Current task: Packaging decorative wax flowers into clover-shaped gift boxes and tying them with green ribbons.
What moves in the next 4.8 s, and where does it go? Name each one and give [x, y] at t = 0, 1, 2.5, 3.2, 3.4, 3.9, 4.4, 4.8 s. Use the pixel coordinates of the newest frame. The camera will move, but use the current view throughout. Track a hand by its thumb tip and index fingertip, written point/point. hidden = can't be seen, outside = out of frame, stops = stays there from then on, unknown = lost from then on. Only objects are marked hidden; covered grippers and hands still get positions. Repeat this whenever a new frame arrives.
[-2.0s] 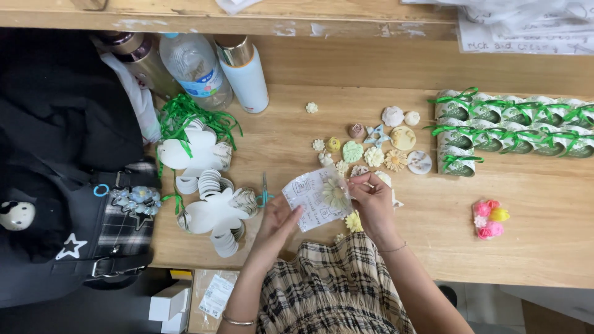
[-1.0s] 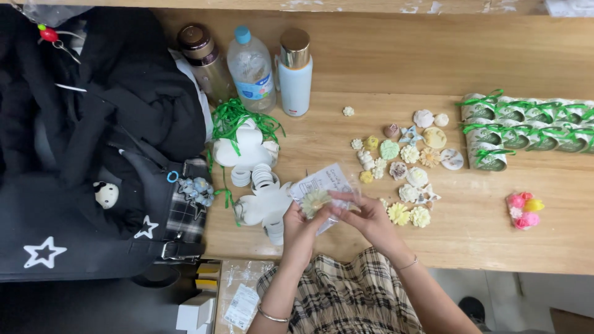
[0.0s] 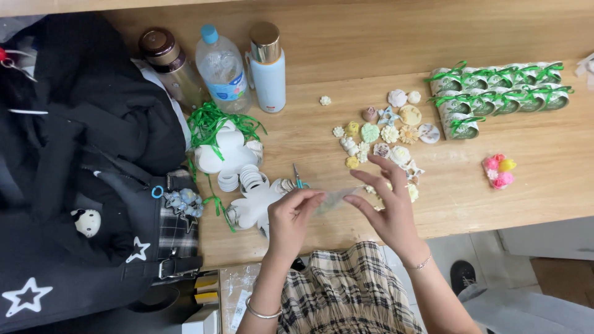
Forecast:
wax flower in printed plastic pouch: [334, 199] [359, 191] [361, 194] [322, 204] [346, 208] [349, 216] [371, 207] [400, 186]
clover-shaped paper gift box: [259, 205] [259, 205] [259, 205] [259, 205] [263, 202] [262, 202] [284, 194] [340, 200]
left hand: [321, 196]/[320, 194] [338, 172]/[336, 176] [363, 204]/[349, 189] [293, 210]/[283, 202] [257, 196]/[246, 186] [246, 194]/[249, 182] [260, 172]/[254, 171] [323, 172]/[316, 167]
right hand: [351, 194]/[357, 170] [375, 198]/[382, 154] [372, 197]/[367, 184] [336, 198]/[328, 194] [357, 199]/[350, 194] [366, 209]/[358, 206] [383, 199]/[376, 194] [408, 189]/[400, 175]

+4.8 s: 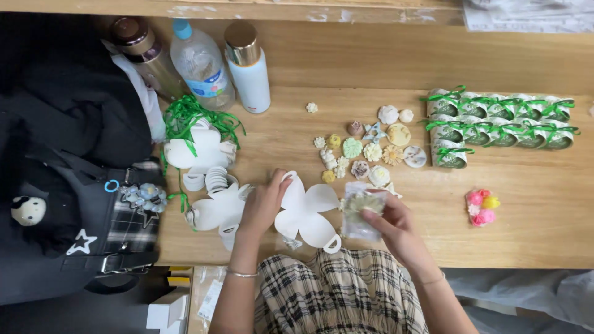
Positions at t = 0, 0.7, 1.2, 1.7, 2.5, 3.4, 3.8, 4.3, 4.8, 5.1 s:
wax flower in printed plastic pouch: [362, 211] [313, 221] [314, 222] hidden hidden hidden hidden hidden hidden hidden
clover-shaped paper gift box: [306, 212] [312, 225] [314, 225] [313, 221] [298, 203] [306, 196] stops
left hand: [288, 183]/[282, 177] [304, 214]/[289, 201] [306, 218]/[293, 209] [307, 217]/[301, 202] [296, 222]/[274, 195] [309, 205]/[303, 183] [310, 207]/[304, 187] [308, 202]/[304, 192] [305, 199]/[303, 194] [304, 202]/[300, 195]
right hand: [368, 215]/[365, 198] [310, 219]/[308, 203] [355, 233]/[333, 219] [330, 226]/[322, 222] [314, 198]/[313, 196] [314, 195]/[309, 179] [316, 200]/[311, 191] [317, 200]/[314, 191] [323, 199]/[320, 181] [311, 206]/[310, 192]

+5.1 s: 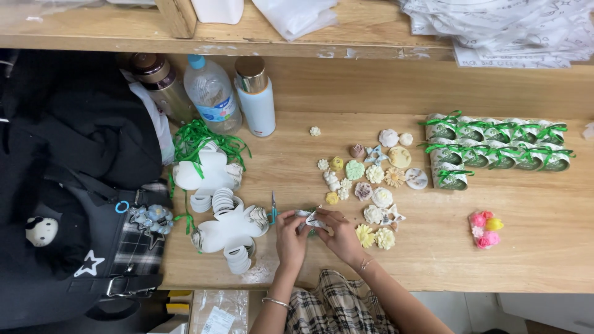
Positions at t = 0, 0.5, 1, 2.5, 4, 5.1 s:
green ribbon: hidden hidden [190, 165] [362, 265] [324, 243] [326, 236]
left hand: [310, 226]/[306, 220] [310, 264]/[292, 228] [201, 183]/[195, 173] [330, 267]/[326, 265] [293, 238]/[293, 230] [311, 217]/[310, 217]
right hand: [317, 230]/[316, 217] [308, 228]/[308, 222] [309, 224]/[309, 220] [393, 275]/[380, 271] [323, 251]/[321, 252] [316, 233]/[315, 233]

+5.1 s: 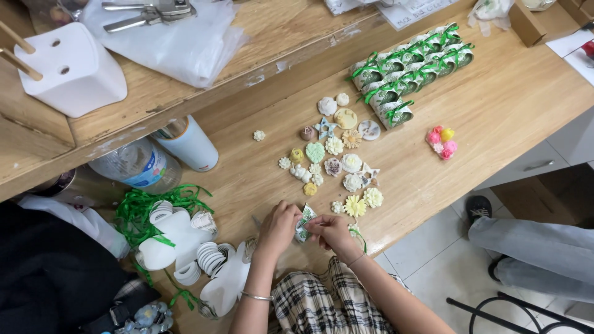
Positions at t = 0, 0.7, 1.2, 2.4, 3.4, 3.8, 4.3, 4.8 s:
green ribbon: [320, 224] [301, 220] [318, 217] [307, 195] [315, 203] [318, 190] [317, 197] [316, 198]
left hand: [299, 216]/[297, 216] [269, 203]/[267, 191] [298, 197]/[299, 185] [307, 176]/[305, 137] [320, 178]/[314, 144] [315, 205]/[309, 189] [320, 216]/[312, 217] [313, 218]/[311, 214]
right hand: [311, 226]/[309, 227] [337, 245]/[329, 239] [335, 198]/[313, 210] [324, 179]/[311, 189] [316, 213]/[312, 213] [319, 197]/[317, 209] [317, 196]/[314, 205] [315, 210]/[313, 204]

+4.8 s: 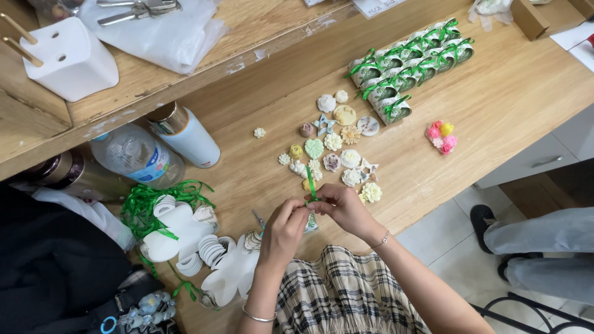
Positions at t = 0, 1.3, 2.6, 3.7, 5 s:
green ribbon: [312, 196] [317, 216] [306, 208] [299, 210] [282, 198]
left hand: [309, 215]/[306, 211] [295, 242]/[293, 235] [287, 291]/[283, 275] [281, 216]/[280, 220] [279, 203]/[283, 204]
right hand: [311, 207]/[309, 201] [332, 208]/[324, 208] [330, 162]/[328, 162] [313, 212]/[312, 193] [290, 206]/[287, 204]

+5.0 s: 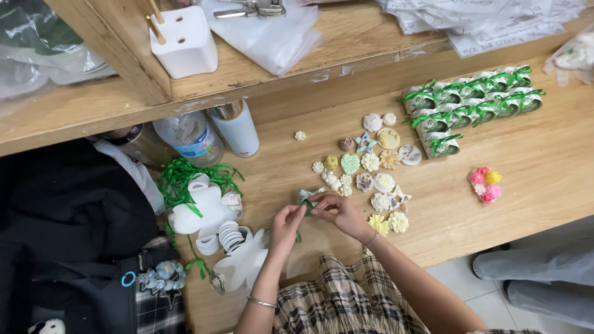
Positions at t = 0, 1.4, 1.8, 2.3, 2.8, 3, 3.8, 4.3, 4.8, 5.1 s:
left hand: [302, 208]/[305, 210] [306, 203]/[298, 196] [310, 209]/[307, 198] [309, 208]/[303, 206] [307, 210]/[301, 208] [308, 213]/[305, 210] [306, 214]/[306, 207] [306, 214]/[303, 207] [312, 218]/[312, 221] [301, 221]/[301, 226]
right hand: [314, 214]/[312, 211] [312, 199]/[310, 195] [314, 207]/[310, 206] [312, 205]/[310, 206] [312, 198]/[312, 200] [312, 199]/[311, 201] [316, 199]/[314, 199] [315, 210]/[314, 199] [316, 209]/[317, 199] [320, 202]/[323, 194]

